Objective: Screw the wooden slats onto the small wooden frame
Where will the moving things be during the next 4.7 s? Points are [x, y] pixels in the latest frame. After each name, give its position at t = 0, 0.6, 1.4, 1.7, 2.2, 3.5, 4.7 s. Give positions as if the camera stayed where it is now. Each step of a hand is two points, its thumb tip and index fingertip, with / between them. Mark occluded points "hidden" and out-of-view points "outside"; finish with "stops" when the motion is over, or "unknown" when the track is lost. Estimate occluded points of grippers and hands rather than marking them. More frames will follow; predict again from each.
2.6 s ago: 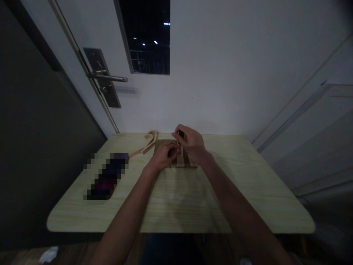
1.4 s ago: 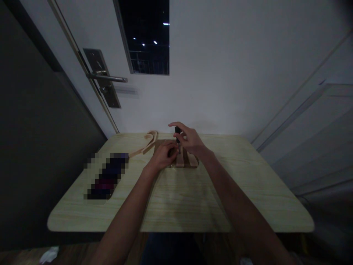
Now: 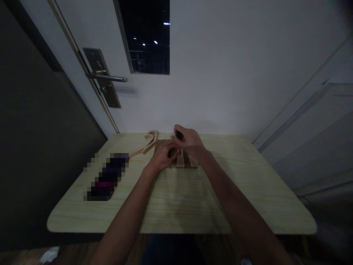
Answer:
right hand: [171, 137]/[174, 137] [172, 135]/[172, 135] [174, 137]/[175, 134] [170, 137]/[177, 138] [175, 129]/[173, 129] [182, 132]/[173, 130] [178, 137]/[179, 128]

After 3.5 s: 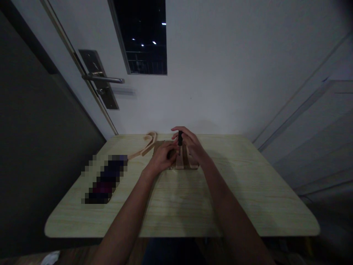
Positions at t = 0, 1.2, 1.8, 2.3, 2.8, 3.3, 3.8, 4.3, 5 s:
right hand: [180, 133]/[172, 131] [176, 138]/[178, 129] [181, 136]/[175, 130] [175, 141]/[175, 131] [180, 137]/[174, 133] [177, 138]/[174, 131] [176, 141]/[178, 132] [181, 137]/[174, 131] [177, 139]/[175, 131]

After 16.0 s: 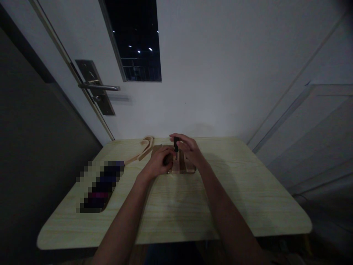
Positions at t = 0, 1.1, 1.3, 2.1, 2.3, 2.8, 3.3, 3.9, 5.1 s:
left hand: [170, 162]/[176, 157] [171, 163]/[176, 157] [171, 162]/[176, 157] [172, 164]/[177, 153] [171, 164]/[176, 150] stops
right hand: [175, 143]/[171, 137] [172, 144]/[176, 138] [173, 143]/[178, 138] [172, 149]/[176, 139] [170, 150]/[175, 138] [173, 148]/[172, 139] [170, 149]/[170, 139] [172, 146]/[174, 137] [178, 144]/[173, 138]

